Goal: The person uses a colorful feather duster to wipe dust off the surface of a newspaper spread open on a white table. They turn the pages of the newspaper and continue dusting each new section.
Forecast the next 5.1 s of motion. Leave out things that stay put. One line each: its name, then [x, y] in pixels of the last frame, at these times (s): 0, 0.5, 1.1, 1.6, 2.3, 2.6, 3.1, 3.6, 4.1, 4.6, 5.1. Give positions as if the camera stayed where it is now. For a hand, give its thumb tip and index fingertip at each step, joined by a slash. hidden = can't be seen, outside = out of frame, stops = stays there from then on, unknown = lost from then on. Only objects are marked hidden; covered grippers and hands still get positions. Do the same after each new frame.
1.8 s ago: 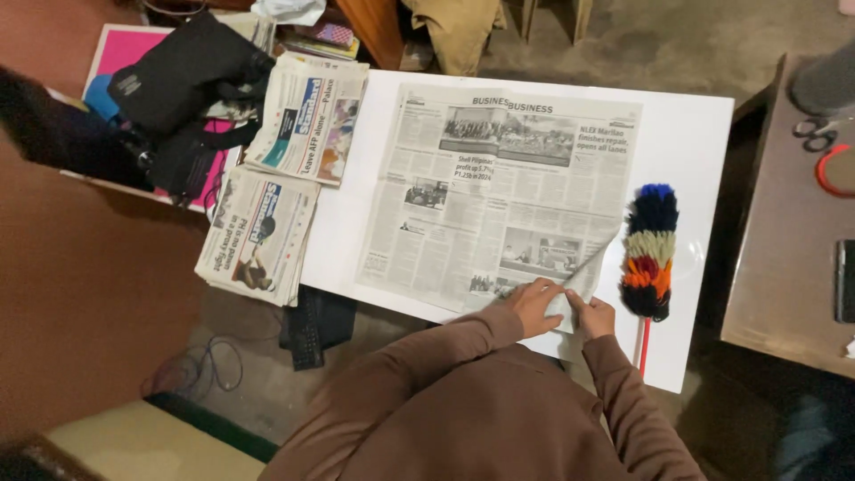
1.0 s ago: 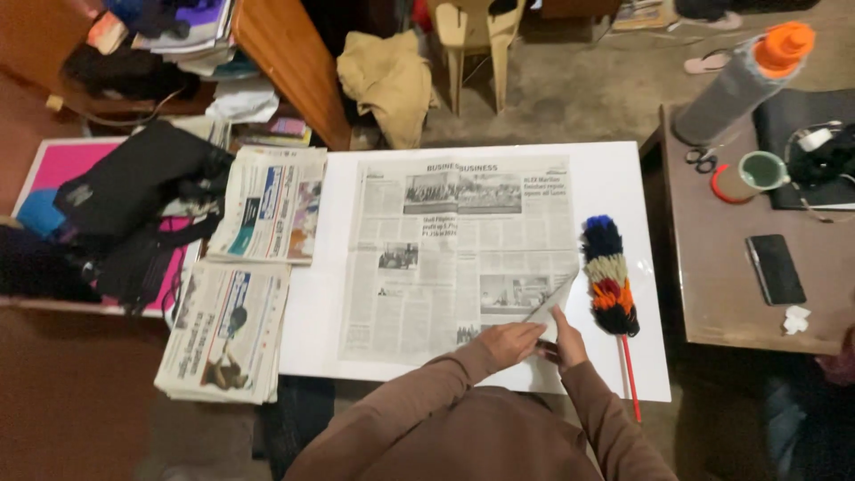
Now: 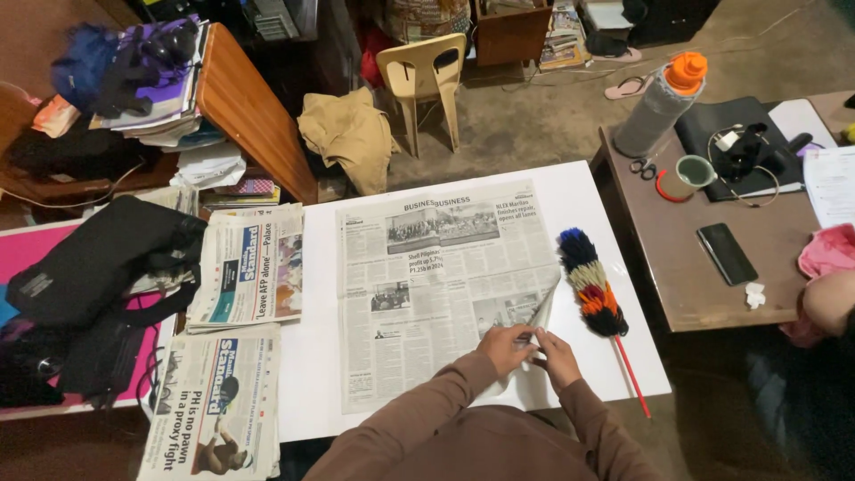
open broadsheet newspaper: [446, 297] [461, 291] [467, 293] [461, 278] [465, 271] [458, 281] [471, 292] [455, 289] [461, 286] stops
left hand: [533, 351]/[532, 333] [544, 335]/[537, 324] [515, 324]/[502, 309] [527, 326]/[521, 314] [537, 323]/[527, 311] [509, 312]/[507, 312] [377, 351]/[377, 352] [349, 376]/[351, 387] [478, 322]/[475, 294] [481, 312]/[467, 281] [480, 288]/[461, 260]
right hand: [541, 329]/[527, 332] [539, 332]/[531, 328] [550, 319]/[565, 307] [559, 304]/[547, 304] [549, 305]/[545, 309] [563, 330]/[562, 335] [582, 350]/[584, 356] [588, 333]/[593, 341] [510, 361]/[508, 321] [507, 372]/[504, 327] [510, 372]/[505, 328]

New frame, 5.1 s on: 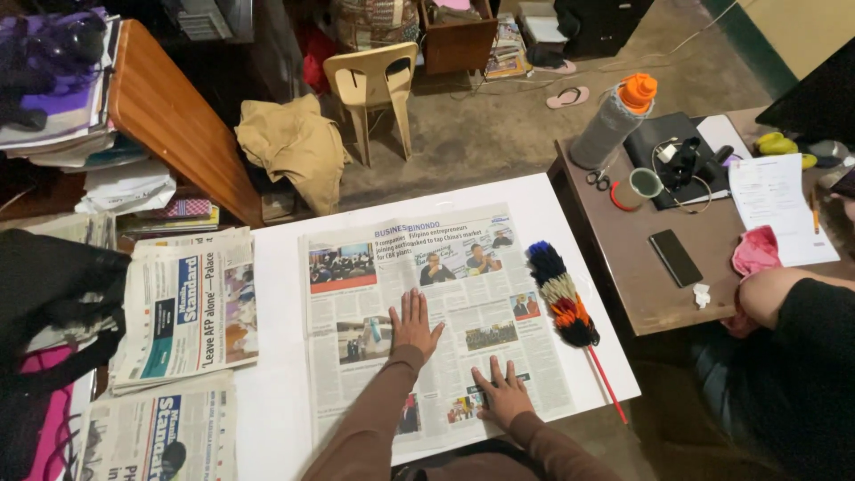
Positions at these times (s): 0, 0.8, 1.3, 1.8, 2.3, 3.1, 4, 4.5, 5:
multicolored feather duster with red handle: [566, 309] [566, 309] [563, 317] [564, 309] [474, 324] [408, 386] [374, 293] [355, 302] [374, 319]
left hand: [443, 326]/[421, 296] [454, 358]/[431, 322] [448, 435]/[442, 402] [454, 445]/[440, 390] [449, 431]/[441, 401] [444, 464]/[438, 412] [428, 447]/[416, 400] [417, 446]/[416, 393] [430, 438]/[417, 393]
right hand: [480, 418]/[472, 369] [480, 422]/[476, 371] [577, 353]/[589, 346] [558, 351]/[578, 343] [517, 351]/[511, 334] [445, 364]/[436, 359] [419, 302]/[421, 300] [394, 286]/[397, 280] [420, 294]/[415, 294]

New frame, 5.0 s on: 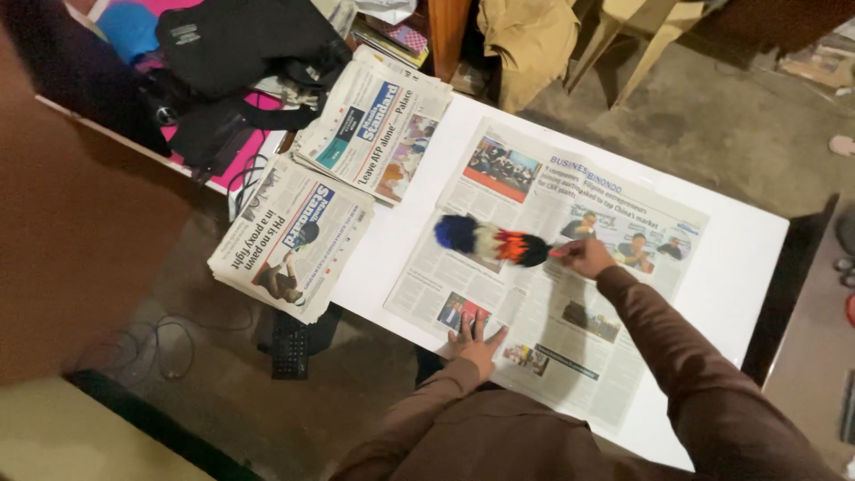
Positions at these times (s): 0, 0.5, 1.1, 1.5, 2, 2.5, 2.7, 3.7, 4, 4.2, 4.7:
multicolored feather duster with red handle: [508, 244] [522, 269] [541, 166] [550, 184] [510, 281] [496, 309] [526, 288] [571, 285] [505, 365] [560, 383] [613, 385]
left hand: [493, 368]/[507, 329] [492, 371]/[507, 333] [490, 376]/[514, 334] [495, 377]/[512, 339] [496, 371]/[506, 347] [521, 367]/[522, 341] [519, 370]/[521, 346] [486, 376]/[512, 353] [484, 363]/[502, 342] [482, 365]/[507, 348] [478, 360]/[503, 354]
right hand: [566, 254]/[561, 251] [579, 279]/[574, 273] [568, 202]/[569, 203] [571, 229]/[573, 232] [554, 326]/[545, 321] [559, 335]/[554, 328] [572, 325]/[569, 322] [568, 347]/[564, 345] [513, 428]/[516, 418] [534, 436]/[537, 431] [578, 422]/[580, 420]

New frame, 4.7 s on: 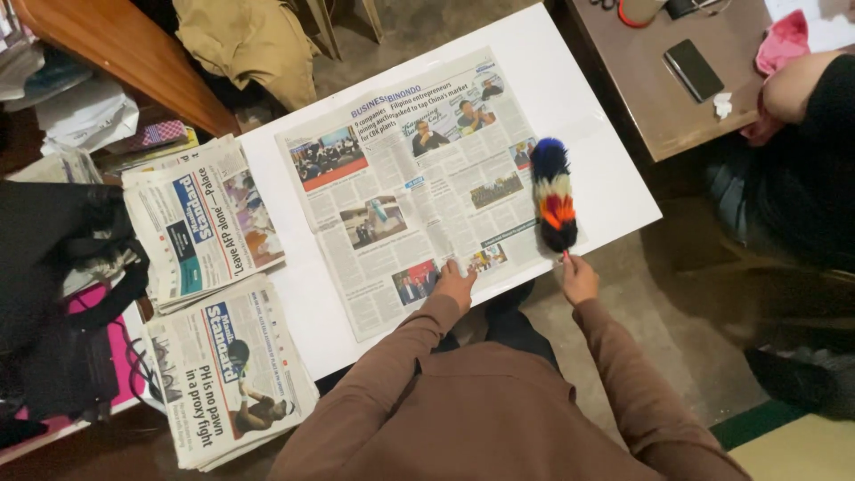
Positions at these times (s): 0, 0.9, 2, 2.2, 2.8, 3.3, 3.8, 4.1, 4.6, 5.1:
multicolored feather duster with red handle: [556, 210] [477, 120] [565, 59] [514, 244] [611, 215] [615, 237] [580, 136] [597, 121] stops
left hand: [462, 293]/[473, 271] [496, 280]/[479, 262] [502, 282]/[479, 269] [495, 289]/[470, 274] [477, 292]/[479, 263] [474, 291]/[477, 264] [485, 274]/[482, 248] [545, 267]/[539, 234] [557, 258]/[552, 230] [557, 262]/[553, 232]
right hand: [561, 256]/[562, 254] [520, 145]/[521, 142] [594, 103]/[591, 103] [574, 235]/[562, 229] [639, 262]/[638, 263] [626, 285]/[630, 282] [607, 182]/[616, 166] [570, 200]/[579, 181] [560, 201]/[562, 200] [557, 202]/[558, 187]

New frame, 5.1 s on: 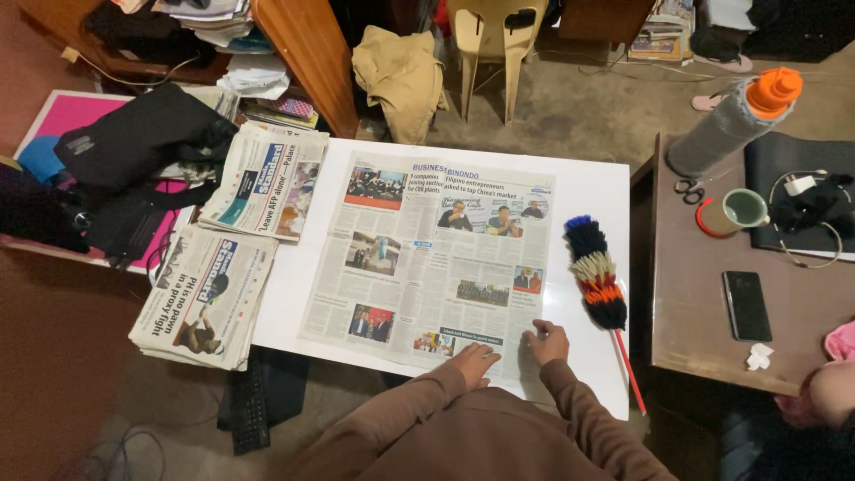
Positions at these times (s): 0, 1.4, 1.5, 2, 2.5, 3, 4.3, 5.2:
left hand: [486, 383]/[500, 355] [520, 355]/[515, 342] [511, 345]/[514, 335] [424, 296]/[423, 292] [318, 306]/[316, 298] [290, 314]/[288, 308] [444, 260]/[438, 230] [454, 187]/[437, 158]
right hand: [527, 333]/[537, 322] [537, 326]/[532, 336] [541, 317]/[531, 327] [510, 375]/[513, 335] [503, 358]/[508, 327] [494, 332]/[503, 327] [464, 330]/[492, 291] [477, 352]/[516, 318]

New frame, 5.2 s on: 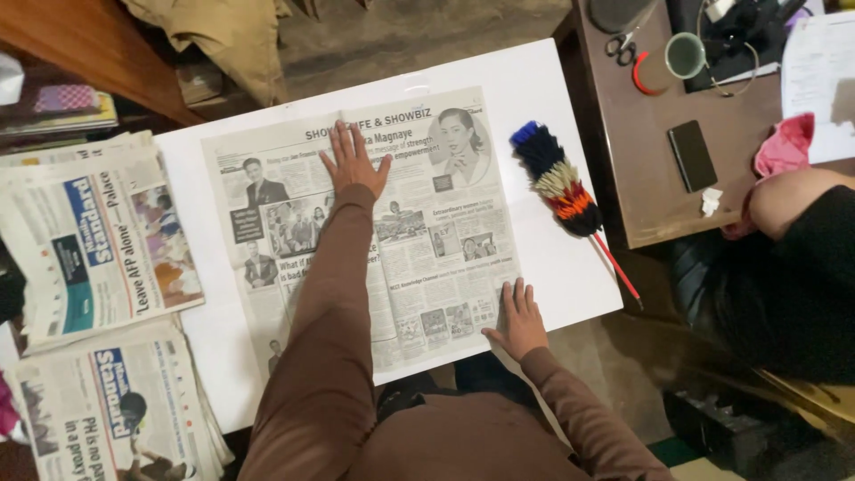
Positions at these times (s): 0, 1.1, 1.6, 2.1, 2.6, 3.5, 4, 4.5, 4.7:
multicolored feather duster with red handle: [566, 198] [566, 198] [559, 171] [384, 332] [338, 296] [316, 183] [294, 188] [305, 192] [350, 182]
left hand: [390, 156]/[353, 123] [419, 309]/[393, 282] [433, 352]/[404, 327] [429, 360]/[412, 354] [365, 377]/[335, 354] [335, 399]/[325, 357] [340, 391]/[327, 350] stops
right hand: [484, 331]/[510, 282] [539, 277]/[545, 258] [566, 229]/[571, 222] [418, 323]/[421, 313] [368, 288]/[364, 282] [359, 208]/[366, 204] [348, 201]/[355, 194] [362, 202]/[363, 194] [396, 207]/[401, 201]

